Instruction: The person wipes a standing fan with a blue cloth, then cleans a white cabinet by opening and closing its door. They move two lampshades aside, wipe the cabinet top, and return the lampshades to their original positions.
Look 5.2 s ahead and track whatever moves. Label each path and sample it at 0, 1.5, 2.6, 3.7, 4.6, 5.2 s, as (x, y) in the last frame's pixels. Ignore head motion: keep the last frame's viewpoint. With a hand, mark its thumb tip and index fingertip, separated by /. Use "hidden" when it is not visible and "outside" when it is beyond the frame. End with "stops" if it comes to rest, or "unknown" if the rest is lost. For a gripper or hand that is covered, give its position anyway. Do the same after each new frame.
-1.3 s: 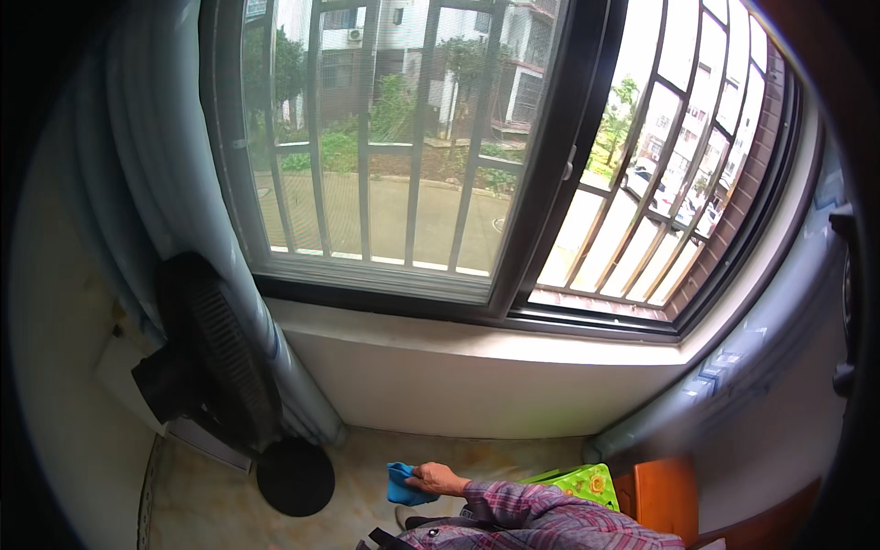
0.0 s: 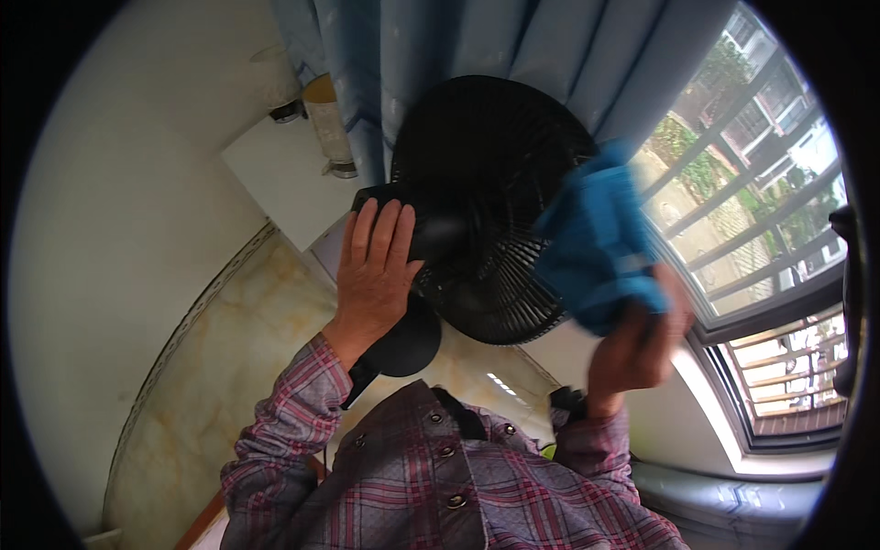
blue cloth: (600, 241) (453, 220) (469, 212) (373, 226) (450, 257) (483, 323)
left hand: (414, 265)/(410, 211) (413, 257)/(375, 181) (408, 285)/(369, 176) (362, 254)/(327, 198) (426, 268)/(430, 201) (451, 283)/(481, 253)
right hand: (643, 292)/(656, 273) (492, 239)/(489, 218) (500, 222)/(499, 198) (366, 288)/(360, 261) (467, 290)/(465, 267) (501, 367)/(496, 344)

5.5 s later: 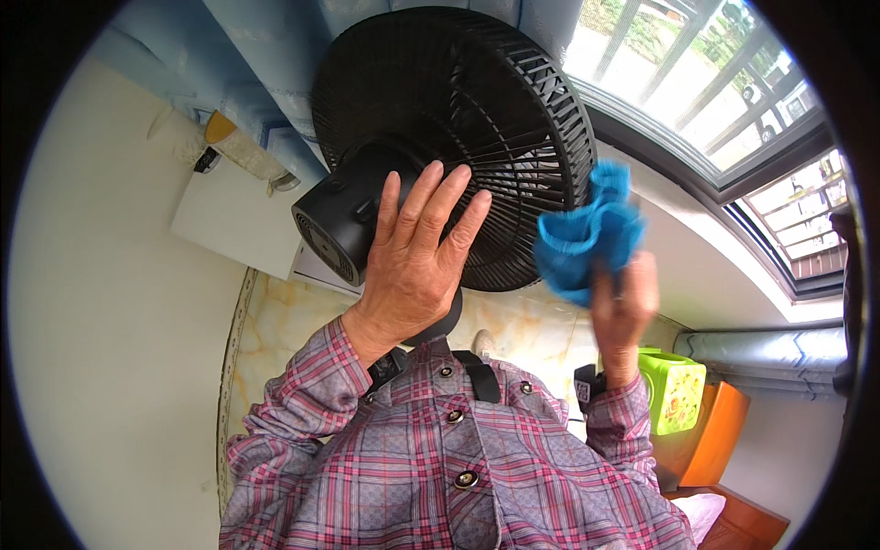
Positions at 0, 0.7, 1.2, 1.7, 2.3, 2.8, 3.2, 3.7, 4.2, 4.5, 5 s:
blue cloth: (591, 236) (530, 269) (592, 196) (554, 95) (495, 257) (447, 315) (488, 277) (480, 284) (351, 257) (426, 238) (310, 149)
left hand: (456, 254)/(486, 197) (461, 264)/(477, 226) (401, 247)/(385, 176) (417, 251)/(407, 197) (407, 265)/(400, 214) (390, 267)/(384, 216) (393, 257)/(387, 216) (387, 282)/(333, 212) (351, 275)/(326, 199) (351, 274)/(347, 212) (344, 253)/(344, 206)
right hand: (603, 266)/(613, 261) (576, 299)/(579, 279) (631, 227)/(645, 209) (615, 124)/(617, 91) (523, 274)/(515, 259) (471, 318)/(461, 309) (515, 297)/(510, 275) (513, 297)/(508, 281) (363, 325)/(349, 289) (417, 288)/(447, 280) (329, 201)/(323, 175)

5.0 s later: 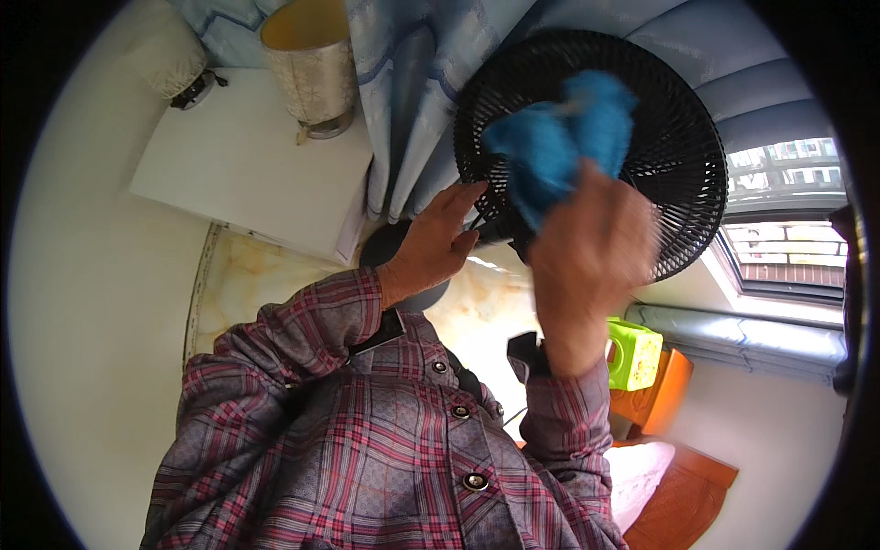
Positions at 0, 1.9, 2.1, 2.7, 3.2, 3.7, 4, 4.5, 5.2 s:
blue cloth: (561, 140) (578, 99) (425, 160) (419, 229) (508, 307) (569, 292) (520, 285) (499, 297) (622, 307)
left hand: (470, 237)/(483, 186) (443, 216)/(457, 151) (416, 194)/(429, 144) (431, 206)/(450, 131) (510, 274)/(558, 202) (530, 271)/(588, 214) (529, 272)/(580, 199) (518, 279)/(542, 171) (521, 275)/(526, 179)
right hand: (583, 211)/(587, 183) (610, 149)/(621, 113) (467, 190)/(471, 163) (443, 249)/(450, 222) (524, 326)/(532, 315) (567, 316)/(581, 307) (530, 299)/(537, 284) (521, 300)/(531, 287) (619, 336)/(628, 334)

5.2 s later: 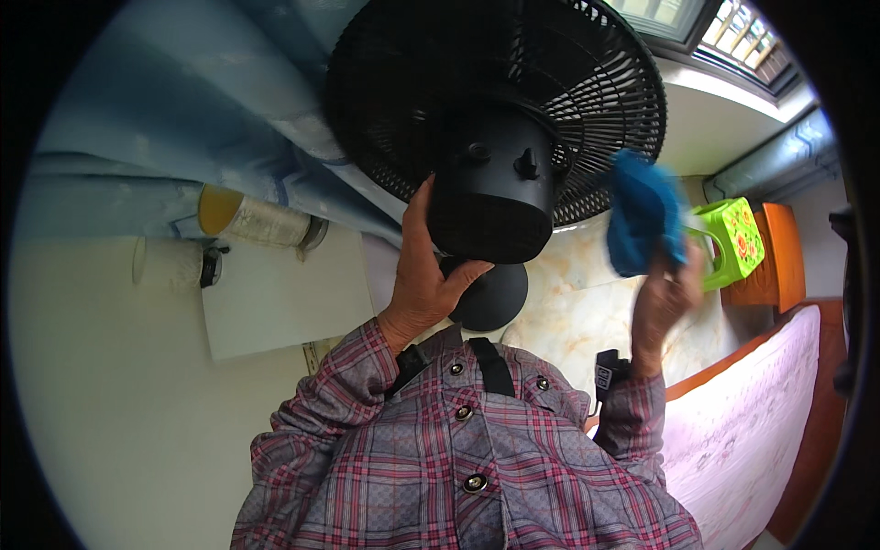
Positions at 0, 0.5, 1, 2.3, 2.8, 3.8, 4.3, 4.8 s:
blue cloth: (643, 216) (527, 279) (479, 354) (346, 304) (310, 323) (287, 296) (297, 266) (275, 309)
left hand: (492, 267)/(433, 182) (484, 278)/(428, 215) (420, 342)/(411, 302) (311, 400)/(288, 383) (267, 353)/(246, 339) (275, 371)/(251, 344) (270, 373)/(254, 342) (258, 365)/(241, 341)
right hand: (660, 249)/(667, 242) (550, 279)/(546, 267) (505, 363)/(484, 350) (376, 318)/(348, 306) (337, 334)/(311, 325) (300, 307)/(284, 294) (303, 284)/(294, 263) (291, 324)/(272, 307)

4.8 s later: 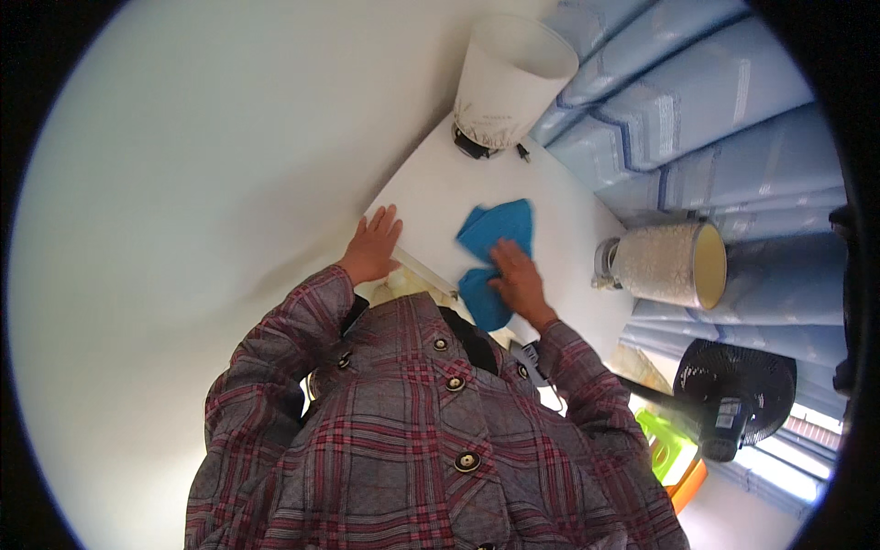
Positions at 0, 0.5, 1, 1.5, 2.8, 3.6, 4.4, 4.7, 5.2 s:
blue cloth: (492, 253) (447, 246) (477, 261) (551, 317) (552, 325) (556, 329) stops
white cabinet door with knob: (420, 269) (420, 269) (420, 269) (420, 269) (439, 266) (419, 281) (403, 284) (404, 286) (413, 288)
left hand: (394, 268)/(398, 222) (386, 270)/(395, 221) (426, 306)/(443, 261) (440, 323)/(438, 288) (466, 292)/(462, 293) (420, 325)/(417, 322) (393, 324)/(392, 323) (390, 328)/(389, 329) (393, 332)/(393, 325)
right hand: (492, 284)/(495, 250) (447, 284)/(446, 248) (474, 288)/(477, 255) (542, 333)/(556, 305) (550, 352)/(556, 320) (556, 349)/(559, 319) (558, 346)/(560, 315) (557, 349)/(562, 316) (556, 354)/(566, 321)

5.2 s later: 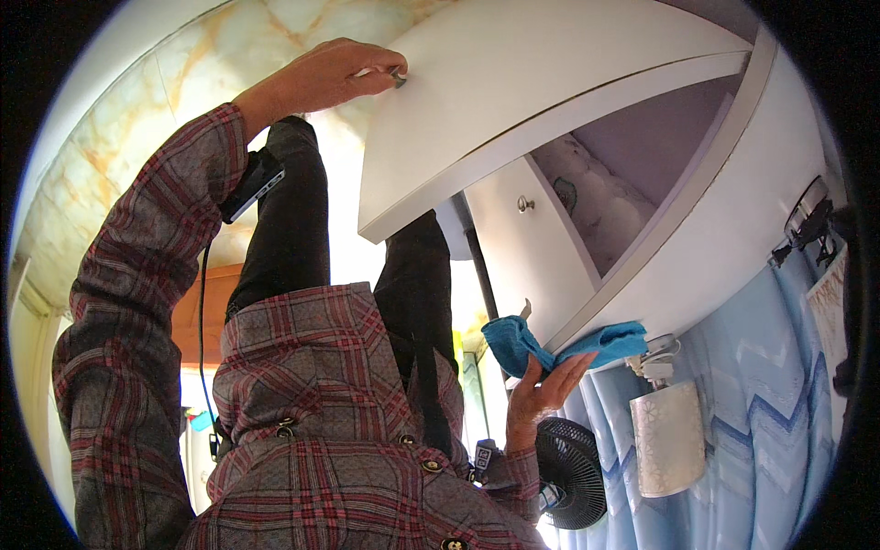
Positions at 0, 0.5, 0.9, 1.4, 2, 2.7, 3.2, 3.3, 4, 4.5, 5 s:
blue cloth: (564, 348) (569, 338) (577, 324) (581, 294) (593, 285) (639, 244) (689, 205) (664, 254) (638, 259) (684, 256) (691, 265)
white cabinet door with knob: (525, 80) (517, 84) (515, 82) (541, 64) (560, 71) (600, 87) (600, 87) (600, 87) (600, 87) (600, 87) hidden
left hand: (393, 81)/(399, 68) (419, 105)/(421, 95) (447, 121)/(449, 112) (495, 150)/(495, 138) (518, 166)/(509, 147) (566, 217)/(600, 143) (570, 231)/(614, 180) (578, 219)/(607, 200) (679, 215)/(628, 76) (646, 198)/(634, 96) (629, 176)/(731, 68)
right hand: (536, 356)/(584, 349) (533, 350)/(585, 339) (527, 345)/(579, 327) (531, 336)/(570, 311) (542, 331)/(585, 302) (595, 286)/(643, 247) (649, 233)/(701, 196) (631, 273)/(679, 239) (588, 287)/(642, 259) (653, 260)/(700, 251) (669, 262)/(707, 261)

